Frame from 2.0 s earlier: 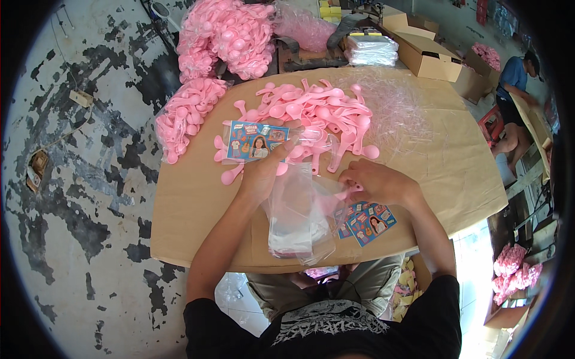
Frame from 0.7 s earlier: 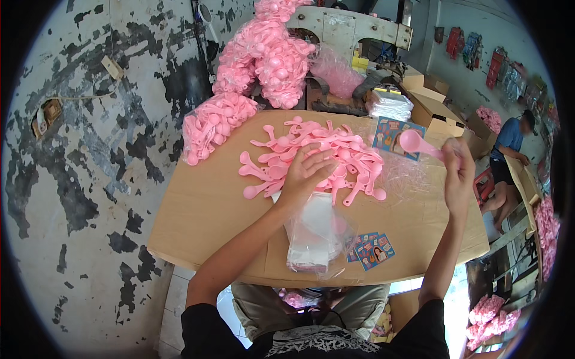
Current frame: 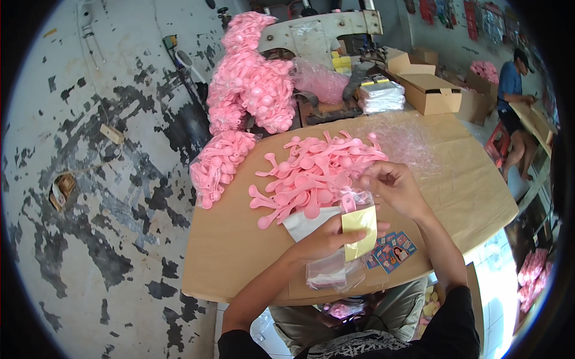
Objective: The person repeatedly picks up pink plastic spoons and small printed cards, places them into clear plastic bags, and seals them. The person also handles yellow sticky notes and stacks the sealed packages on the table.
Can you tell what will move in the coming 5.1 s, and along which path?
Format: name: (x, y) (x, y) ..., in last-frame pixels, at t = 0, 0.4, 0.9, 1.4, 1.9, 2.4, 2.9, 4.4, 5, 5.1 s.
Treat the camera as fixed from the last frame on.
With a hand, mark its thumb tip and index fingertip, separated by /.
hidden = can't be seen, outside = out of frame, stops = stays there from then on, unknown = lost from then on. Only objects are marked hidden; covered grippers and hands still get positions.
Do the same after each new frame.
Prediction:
clear bag with printed card: (358, 224) (354, 211) (362, 182) (350, 172) (339, 158) (335, 153) (332, 177) (336, 225) (361, 204) (397, 193)
pink plastic spoon: (349, 203) (347, 196) (359, 157) hidden hidden hidden hidden hidden hidden hidden
left hand: (365, 227)/(373, 205) (331, 176)/(340, 170) (343, 134)/(349, 123) (337, 152)/(344, 148) (323, 124)/(331, 117) (314, 115)/(314, 104) (331, 145)/(338, 144) (319, 204)/(327, 205) (322, 198)/(318, 187) (316, 192)/(313, 182)
right hand: (364, 178)/(362, 174) (362, 175)/(362, 176) (359, 131)/(357, 118) (358, 136)/(361, 129) (407, 126)/(401, 125) (350, 136)/(344, 138) (349, 151)/(345, 151) (362, 206)/(349, 205) (371, 179)/(364, 167) (399, 169)/(392, 158)

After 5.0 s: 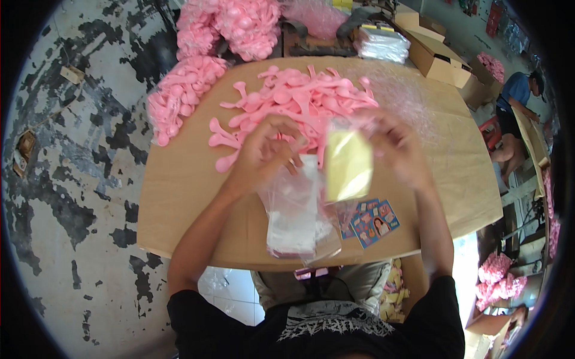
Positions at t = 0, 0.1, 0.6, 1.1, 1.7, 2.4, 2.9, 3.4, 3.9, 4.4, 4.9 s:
clear bag with printed card: (349, 162) (396, 159) hidden hidden hidden hidden hidden hidden hidden hidden hidden
clear plastic bag: hidden hidden (303, 197) (331, 189) (325, 170) (304, 145) (300, 146) (306, 147) (329, 143) (333, 149) (347, 142)
blue printed card: (365, 216) (365, 216) (365, 216) (365, 216) (365, 216) (374, 179) (351, 158) (338, 172) (329, 155) (334, 148) (347, 138)
left hand: (300, 145)/(297, 130) (293, 136)/(291, 123) (308, 168)/(306, 165) (311, 211)/(308, 201) (310, 154)/(331, 152) (307, 147)/(311, 134) (317, 149)/(315, 135) (321, 155)/(318, 138) (332, 167)/(323, 138) (311, 146)/(329, 151) (320, 157)/(341, 177)
right hand: (367, 134)/(360, 117) (405, 131)/(397, 115) (368, 185)/(365, 173) (341, 175)/(338, 175) (360, 192)/(359, 196) (379, 187)/(378, 175) (354, 161)/(347, 159) (343, 174)/(339, 168) (340, 169)/(335, 162) (344, 168)/(337, 152) (353, 161)/(347, 149)

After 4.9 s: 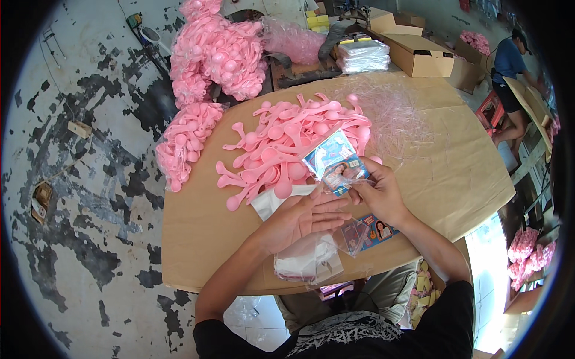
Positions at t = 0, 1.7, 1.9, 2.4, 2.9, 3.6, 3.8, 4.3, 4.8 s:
clear plastic bag: (336, 166) (309, 196) (306, 210) (279, 171) (272, 170) (335, 134) (335, 134) (322, 179) (319, 186)
blue printed card: (335, 162) (302, 195) (297, 210) (263, 173) (256, 173) (321, 139) (329, 137) (328, 191) (322, 195)
pink plastic spoon: hidden hidden hidden hidden (344, 145) (350, 134) (335, 135) (314, 157) (312, 161)
left hand: (312, 186)/(338, 199) (313, 194)/(316, 168) (334, 223)/(320, 190) (292, 174)/(280, 155) (283, 169)/(274, 151) (279, 169)/(282, 141) (293, 173)/(273, 135) (319, 168)/(323, 153) (316, 165)/(319, 151)
right hand: (346, 182)/(338, 172) (327, 205)/(322, 193) (330, 215)/(321, 199) (348, 140)/(345, 131) (370, 135)/(362, 140) (381, 114)/(378, 119) (357, 99)/(360, 99) (372, 106)/(364, 106) (425, 111)/(409, 102)

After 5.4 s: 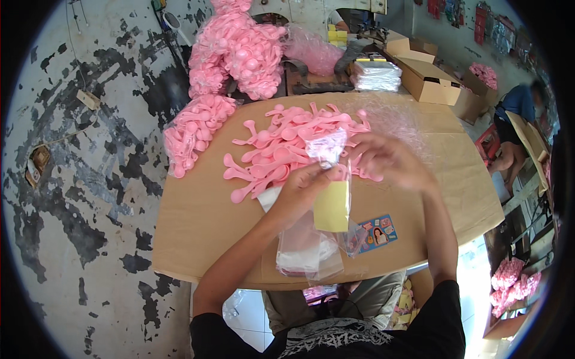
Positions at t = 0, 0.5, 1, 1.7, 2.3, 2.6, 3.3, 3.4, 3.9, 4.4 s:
clear plastic bag: (331, 190) (333, 206) (331, 227) (327, 200) (323, 188) (323, 191) (334, 202) (334, 201) (341, 192) (426, 309)
blue printed card: (332, 206) (332, 219) (328, 237) (325, 212) (322, 201) (320, 202) (333, 206) (334, 206) (340, 199) (424, 310)
pink plastic spoon: (337, 174) (340, 186) (343, 208) (331, 179) (328, 171) (329, 174) (338, 176) (338, 177) hidden hidden
left hand: (334, 171)/(341, 174) (328, 171)/(338, 168) (332, 189)/(336, 171) (320, 162)/(331, 158) (310, 153)/(317, 144) (312, 155)/(323, 144) (319, 174)/(327, 173) (316, 178)/(324, 181) (335, 191)/(327, 178) (296, 270)/(297, 237)
right hand: (371, 158)/(361, 153) (350, 152)/(355, 138) (339, 177)/(337, 165) (435, 121)/(430, 113) (335, 175)/(330, 170) (338, 178)/(328, 171) (359, 177)/(346, 175) (360, 179)/(348, 178) (349, 179)/(342, 161) (398, 218)/(393, 212)

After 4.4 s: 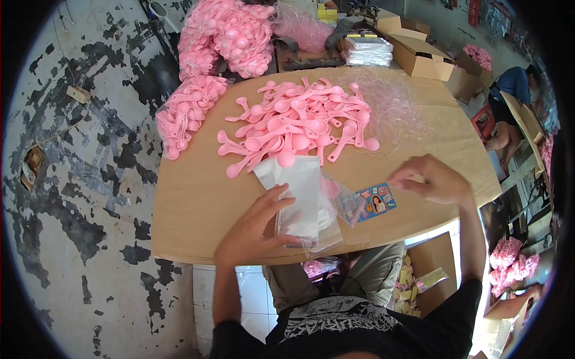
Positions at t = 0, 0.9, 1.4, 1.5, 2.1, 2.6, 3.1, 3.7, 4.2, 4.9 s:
clear plastic bag: (301, 202) (314, 191) (332, 194) (310, 177) (267, 117) (261, 123) (302, 133) (297, 144) (306, 149) (286, 139)
blue printed card: (376, 200) (376, 200) (376, 200) (376, 200) (371, 163) (316, 134) (301, 135) (283, 142) (291, 147) (268, 137)
left hand: (297, 242)/(297, 207) (320, 245)/(304, 207) (335, 211)/(334, 183) (311, 180)/(325, 165) (283, 114)/(293, 111) (288, 120)/(297, 118) (313, 138)/(318, 137) (309, 151)/(307, 125) (322, 164)/(318, 128) (303, 144)/(297, 121)
right hand: (398, 186)/(392, 181) (337, 165)/(332, 165) (346, 177)/(339, 176) (354, 186)/(347, 173) (370, 171)/(367, 164) (316, 142)/(311, 136) (320, 145)/(314, 142) (317, 149)/(312, 149) (317, 154)/(310, 150) (330, 190)/(332, 182)

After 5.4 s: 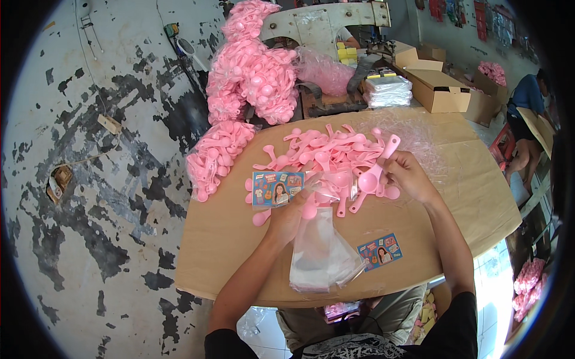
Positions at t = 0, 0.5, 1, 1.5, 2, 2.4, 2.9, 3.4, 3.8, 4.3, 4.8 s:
clear plastic bag: (295, 189) (302, 195) (354, 156) (384, 186) (323, 215) (323, 201) (313, 230) (312, 223) (306, 230) (311, 225) (315, 221)
blue printed card: (278, 189) (283, 200) (330, 165) (377, 214) (325, 231) (331, 220) (314, 241) (308, 237) (303, 241) (307, 236) (313, 233)
pink plastic spoon: (376, 171) (333, 195) (379, 154) (377, 197) (320, 195) (320, 191) (311, 210) (309, 206) (306, 209) (308, 205) (312, 200)
left hand: (308, 190)/(298, 161) (321, 193)/(321, 178) (317, 189)/(306, 163) (338, 214)/(328, 173) (333, 227)/(351, 207) (305, 169)/(320, 162) (299, 189)/(303, 169) (299, 187)/(305, 173) (298, 189)/(303, 175) (301, 187)/(304, 167) (298, 175)/(311, 166)
right hand: (379, 161)/(377, 173) (358, 185)/(351, 191) (415, 131)/(413, 134) (363, 137)/(374, 143) (319, 156)/(315, 157) (325, 148)/(325, 139) (311, 180)/(310, 164) (316, 171)/(312, 160) (310, 180)/(309, 168) (331, 150)/(334, 147) (409, 117)/(399, 108)

